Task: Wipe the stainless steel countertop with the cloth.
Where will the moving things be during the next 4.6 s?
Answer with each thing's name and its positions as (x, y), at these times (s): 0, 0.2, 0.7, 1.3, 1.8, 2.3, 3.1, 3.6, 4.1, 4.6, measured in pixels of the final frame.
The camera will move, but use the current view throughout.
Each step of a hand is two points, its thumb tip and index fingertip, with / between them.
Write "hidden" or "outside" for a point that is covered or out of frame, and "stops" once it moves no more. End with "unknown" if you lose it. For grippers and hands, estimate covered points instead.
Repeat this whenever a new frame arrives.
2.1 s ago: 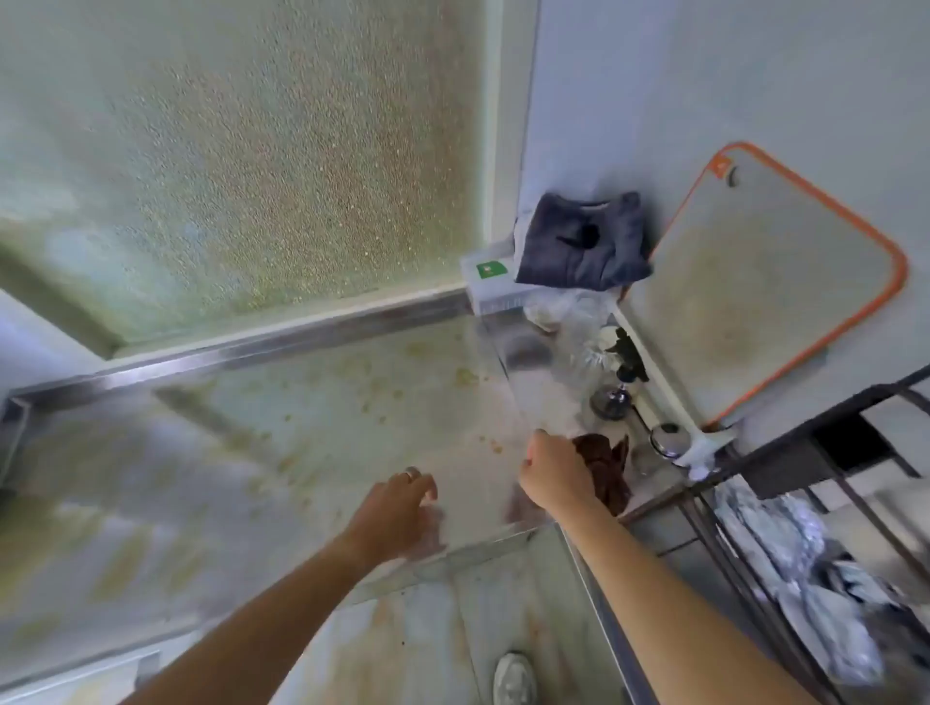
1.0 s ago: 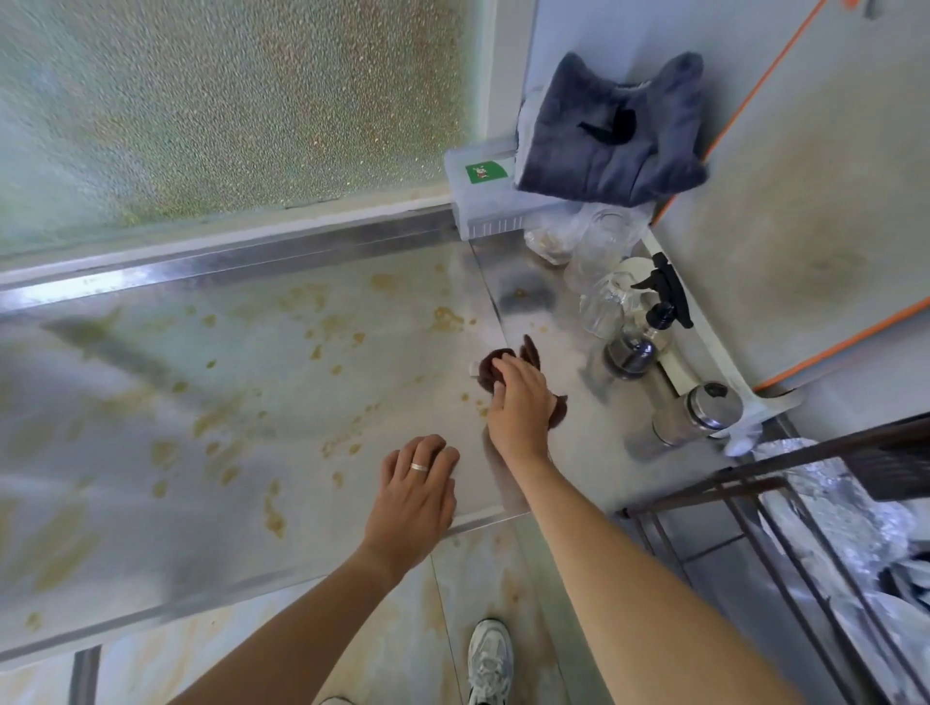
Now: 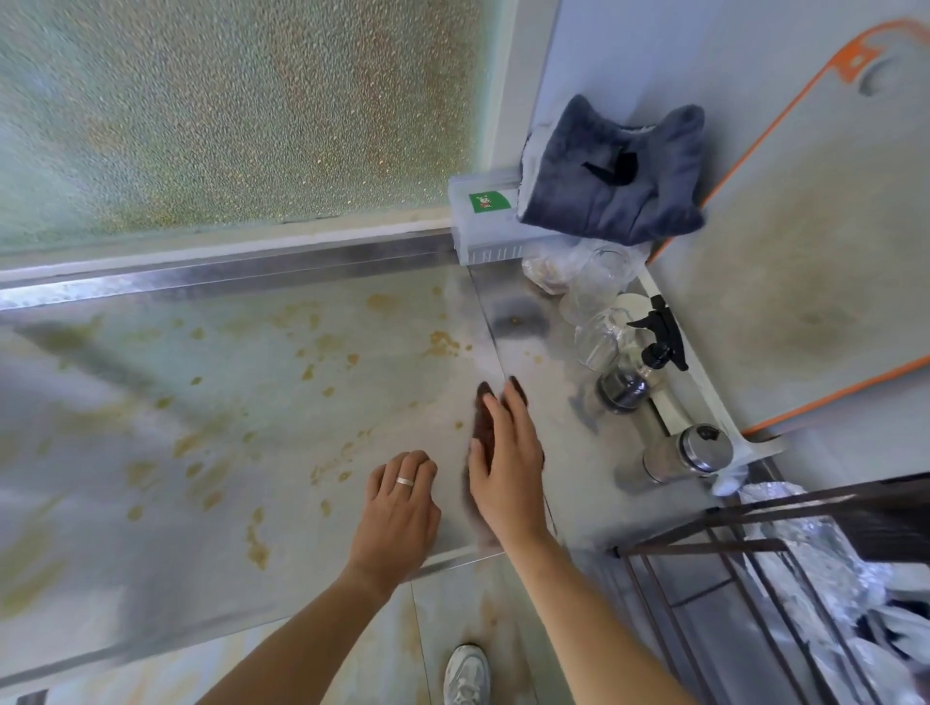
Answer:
dark brown cloth: (503, 429) (503, 454) (472, 363) (542, 377) (513, 303) (498, 306) (501, 302) (539, 440) (540, 455) (524, 351)
left hand: (422, 503)/(429, 478) (424, 501)/(430, 478) (424, 506)/(430, 478) (436, 496)/(438, 477) (455, 479)/(453, 453) (457, 484)/(455, 454) (454, 459)/(451, 434) (454, 475)/(451, 455) (456, 503)/(463, 446) (463, 498)/(465, 441)
right hand: (477, 444)/(488, 404) (462, 476)/(468, 437) (443, 384)/(446, 350) (515, 381)/(529, 358) (491, 309)/(491, 294) (473, 320)/(477, 294) (476, 313)/(482, 289) (511, 449)/(514, 417) (510, 472)/(519, 438) (494, 361)/(501, 334)

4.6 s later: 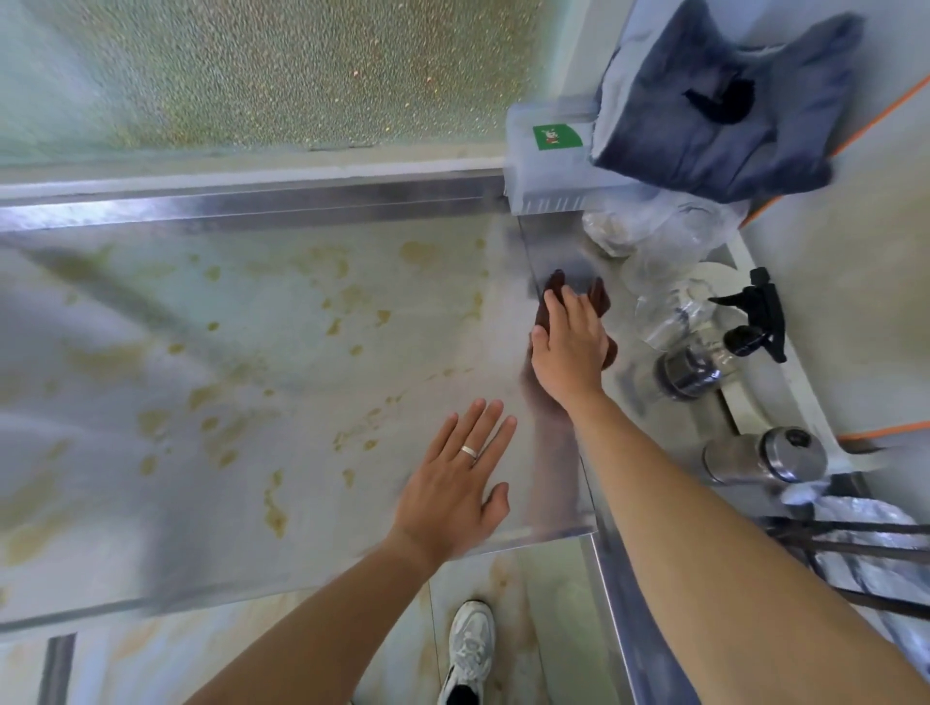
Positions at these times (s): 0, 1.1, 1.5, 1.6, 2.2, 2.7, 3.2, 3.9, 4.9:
dark brown cloth: (575, 320) (507, 415) (449, 428) (436, 415) (468, 324) (463, 251) (452, 244) (331, 328) (394, 420)
left hand: (497, 480)/(504, 417) (447, 501)/(463, 450) (390, 442)/(403, 406) (392, 422)/(405, 384) (487, 333)/(455, 301) (481, 263)/(475, 244) (492, 259)/(473, 227) (363, 347)/(348, 311) (419, 454)/(427, 405)
right hand: (540, 329)/(550, 299) (487, 447)/(471, 402) (491, 413)/(478, 380) (530, 415)/(524, 395) (521, 402)/(535, 358) (513, 319)/(522, 293) (504, 313)/(523, 275) (440, 299)/(448, 274) (452, 340)/(449, 303)

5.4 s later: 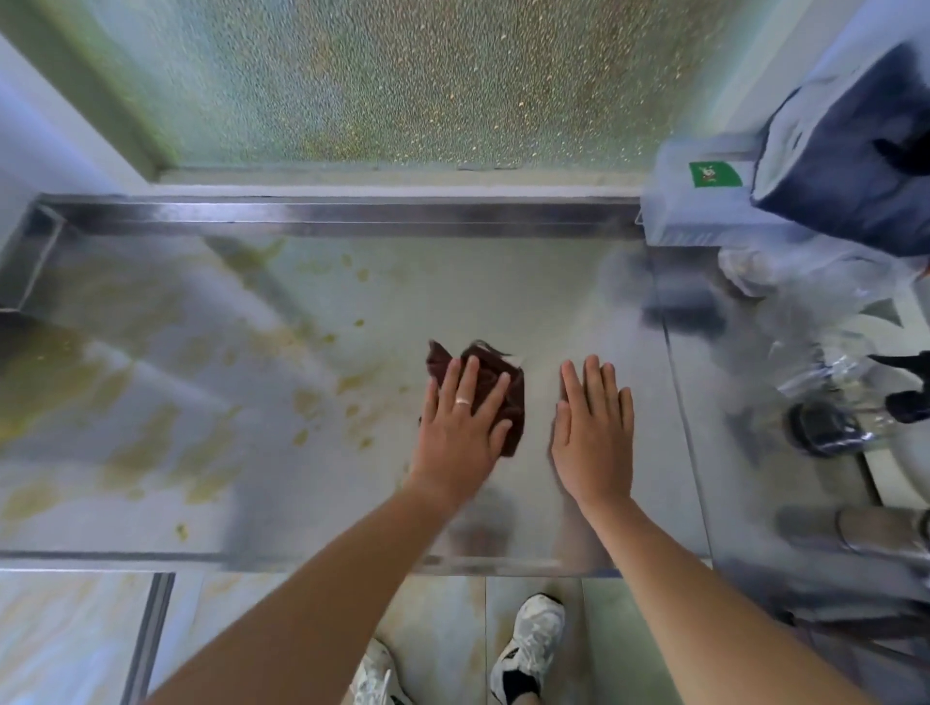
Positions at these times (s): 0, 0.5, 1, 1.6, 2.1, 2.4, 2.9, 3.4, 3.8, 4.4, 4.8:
dark brown cloth: (477, 395) (424, 472) (364, 347) (407, 314) (344, 258) (460, 265) (315, 258) (268, 287) (271, 252) (279, 379) (290, 311)
left hand: (503, 424)/(499, 382) (457, 505)/(450, 454) (397, 358)/(381, 324) (438, 341)/(441, 305) (371, 269)/(365, 239) (487, 289)/(496, 260) (334, 268)/(341, 244) (294, 298)/(299, 267) (295, 258)/(299, 232) (312, 403)/(317, 362) (321, 322)/(323, 289)
right hand: (569, 402)/(573, 367) (559, 406)/(569, 373) (463, 340)/(465, 311) (459, 336)/(470, 305) (463, 334)/(472, 304) (468, 330)/(497, 302) (473, 337)/(498, 313) (343, 285)/(359, 259) (344, 284)/(359, 253) (349, 335)/(358, 300) (352, 332)/(360, 301)

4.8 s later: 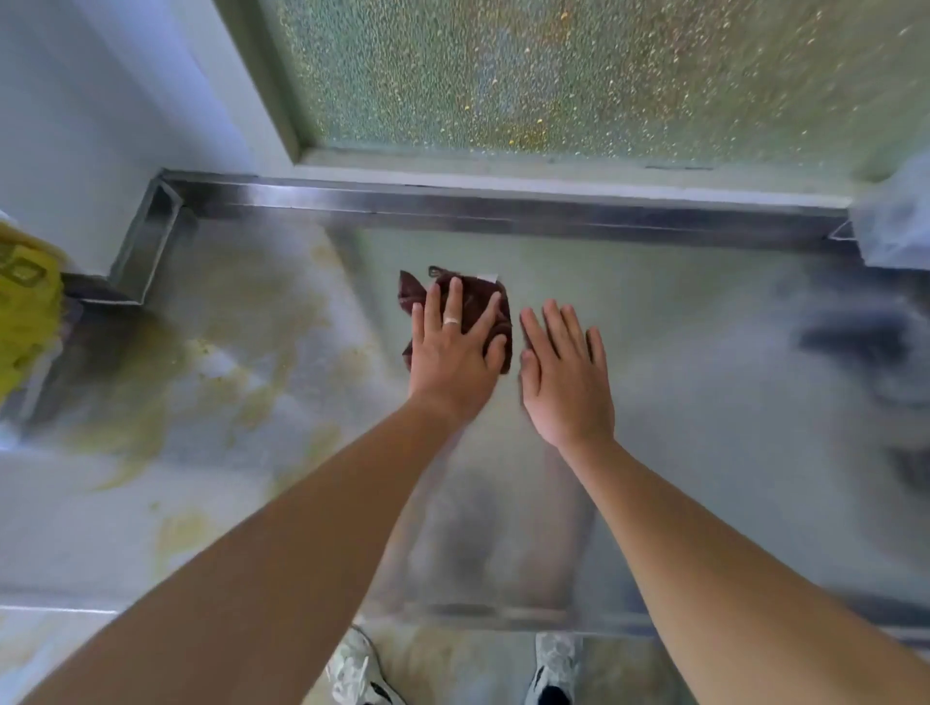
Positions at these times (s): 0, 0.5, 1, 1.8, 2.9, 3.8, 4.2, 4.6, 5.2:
dark brown cloth: (458, 320) (443, 517) (390, 336) (295, 374) (307, 241) (227, 249) (191, 389) (150, 445) (125, 397)
left hand: (498, 335)/(492, 296) (492, 551)/(483, 491) (434, 353)/(422, 312) (335, 382)/(326, 343) (342, 247)/(334, 214) (258, 248)/(248, 217) (230, 399)/(222, 358) (191, 449)/(185, 407) (148, 411)/(161, 367)
right hand: (533, 349)/(533, 312) (532, 385)/(542, 341) (527, 396)/(544, 354) (411, 374)/(415, 334) (393, 330)/(409, 303) (396, 328)/(410, 307) (396, 339)/(410, 317) (323, 405)/(349, 369) (323, 400)/(346, 359)

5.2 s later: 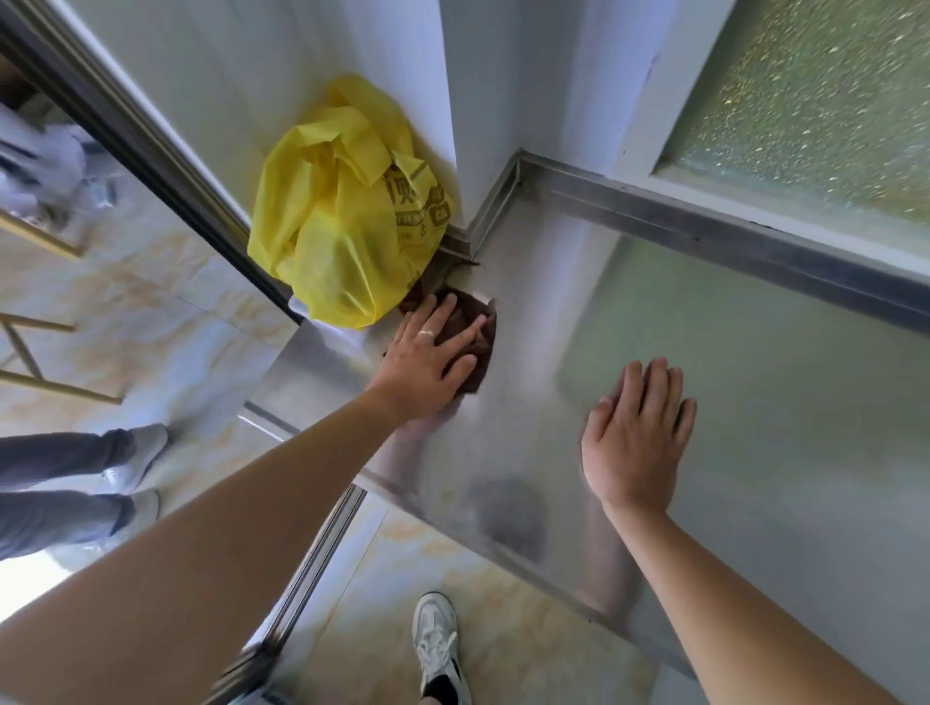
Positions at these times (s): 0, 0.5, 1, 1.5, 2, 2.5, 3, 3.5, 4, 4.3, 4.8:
dark brown cloth: (450, 336) (510, 491) (889, 633) (664, 485) (548, 398) (578, 496) (610, 433) (567, 429) (692, 493) outside outside
left hand: (469, 355)/(479, 320) (547, 525)/(554, 469) outside (701, 528)/(695, 471) (437, 391)/(447, 374) (465, 416)/(453, 398) (497, 406)/(488, 387) (490, 404)/(490, 396) (631, 488)/(610, 457) (766, 544)/(728, 488) (782, 568)/(749, 528)
right hand: (617, 403)/(643, 372) (681, 453)/(674, 432) outside (886, 576)/(868, 548) (514, 430)/(534, 375) (590, 462)/(591, 447) (585, 425)/(581, 388) (538, 435)/(538, 392) (662, 481)/(671, 441) outside outside

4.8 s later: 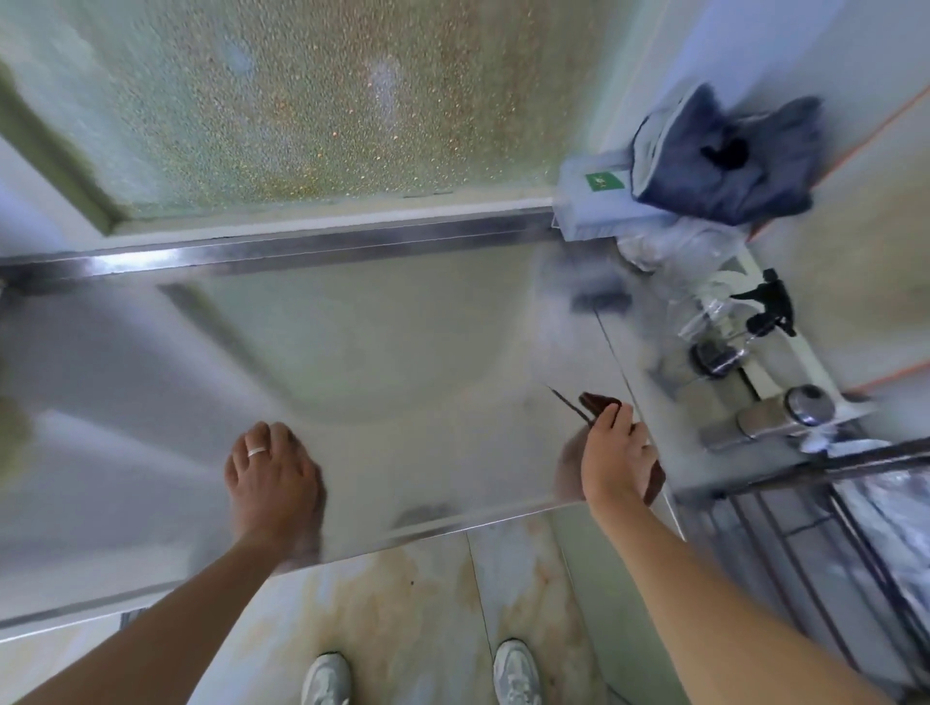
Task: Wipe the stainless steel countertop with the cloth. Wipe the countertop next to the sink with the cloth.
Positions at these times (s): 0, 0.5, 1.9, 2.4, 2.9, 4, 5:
dark brown cloth: (623, 443) outside outside outside outside hidden hidden
left hand: (304, 458)/(284, 446) (592, 638)/(593, 645) outside outside outside unknown
right hand: (606, 437)/(620, 415) outside outside outside outside unknown

